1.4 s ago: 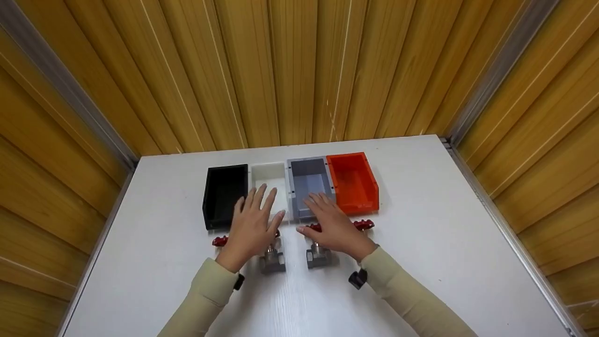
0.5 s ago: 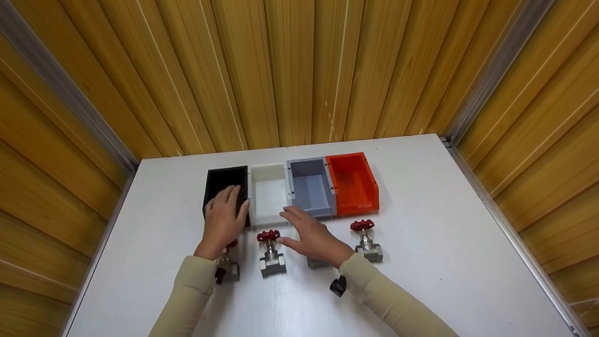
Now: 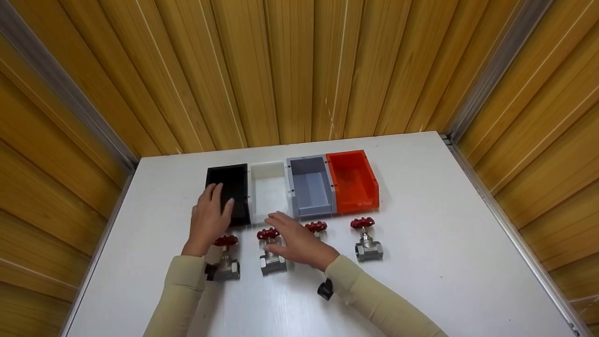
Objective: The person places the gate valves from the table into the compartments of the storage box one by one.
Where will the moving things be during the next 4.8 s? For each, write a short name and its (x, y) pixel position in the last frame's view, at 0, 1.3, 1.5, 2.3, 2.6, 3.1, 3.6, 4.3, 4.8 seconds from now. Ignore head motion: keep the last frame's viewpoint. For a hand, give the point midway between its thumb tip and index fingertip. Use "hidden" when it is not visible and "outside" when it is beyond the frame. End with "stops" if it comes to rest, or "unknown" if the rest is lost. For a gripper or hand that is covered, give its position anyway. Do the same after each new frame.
left hand: (231, 195) (214, 201) (212, 200) (210, 204) stops
right hand: (269, 237) (240, 254) (234, 256) (229, 260) (227, 259) (233, 261) stops

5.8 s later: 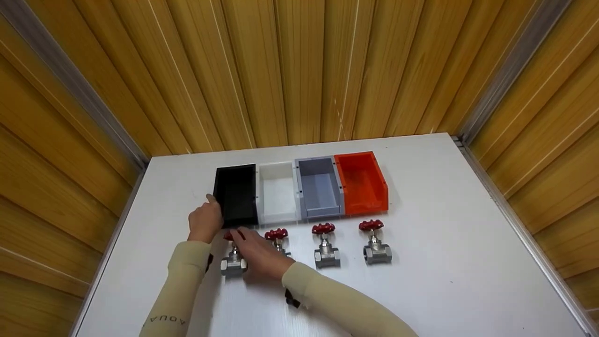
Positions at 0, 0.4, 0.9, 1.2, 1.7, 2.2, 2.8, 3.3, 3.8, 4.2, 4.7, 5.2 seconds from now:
metal gate valve with red handwheel: (234, 256) (235, 247) (235, 238) (236, 233) (236, 226) (235, 220) (235, 214) (235, 211) (236, 208) (236, 206) (236, 203) (235, 201)
right hand: (242, 255) (243, 247) (244, 238) (244, 233) (244, 225) (242, 221) (244, 214) (244, 211) (245, 208) (244, 206) stops

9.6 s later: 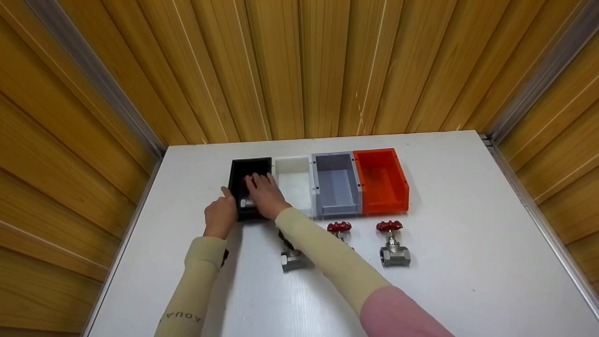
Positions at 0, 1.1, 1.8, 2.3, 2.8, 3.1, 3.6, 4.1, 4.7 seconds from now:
left hand: (232, 199) (232, 198) (231, 198) (232, 199) (233, 200) (235, 194) (253, 193) (265, 193) (273, 195)
right hand: (254, 189) (257, 191) (257, 192) (254, 195) (257, 193) (261, 192) (264, 195) (271, 197) (285, 206)

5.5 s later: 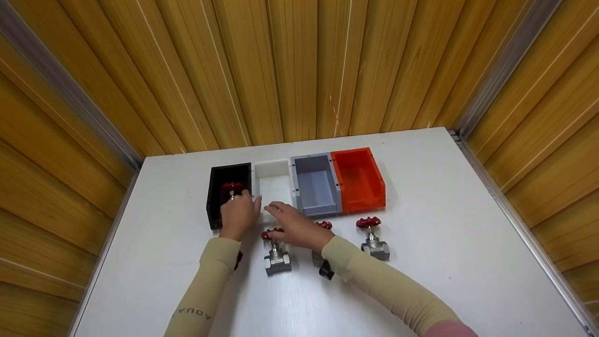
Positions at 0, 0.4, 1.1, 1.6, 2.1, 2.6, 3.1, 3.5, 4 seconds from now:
right hand: (270, 224) (274, 232) (278, 245) (281, 250) (283, 254) (283, 252) (284, 251) stops

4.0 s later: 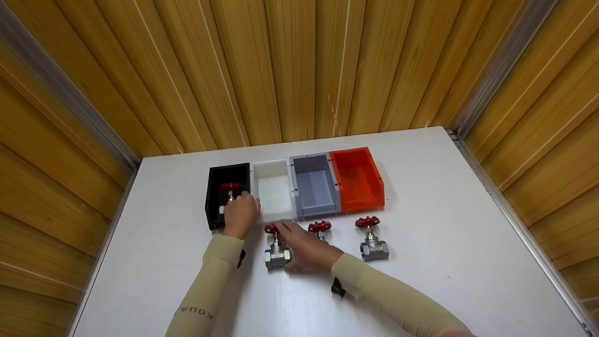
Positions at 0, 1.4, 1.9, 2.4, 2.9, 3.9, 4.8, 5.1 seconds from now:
metal gate valve with red handwheel: (276, 247) (276, 229) (276, 222) (275, 217) (274, 214) (274, 207) (273, 199) (273, 197)
right hand: (284, 248) (284, 230) (284, 224) (283, 219) (281, 216) (281, 209) (280, 201) (279, 200)

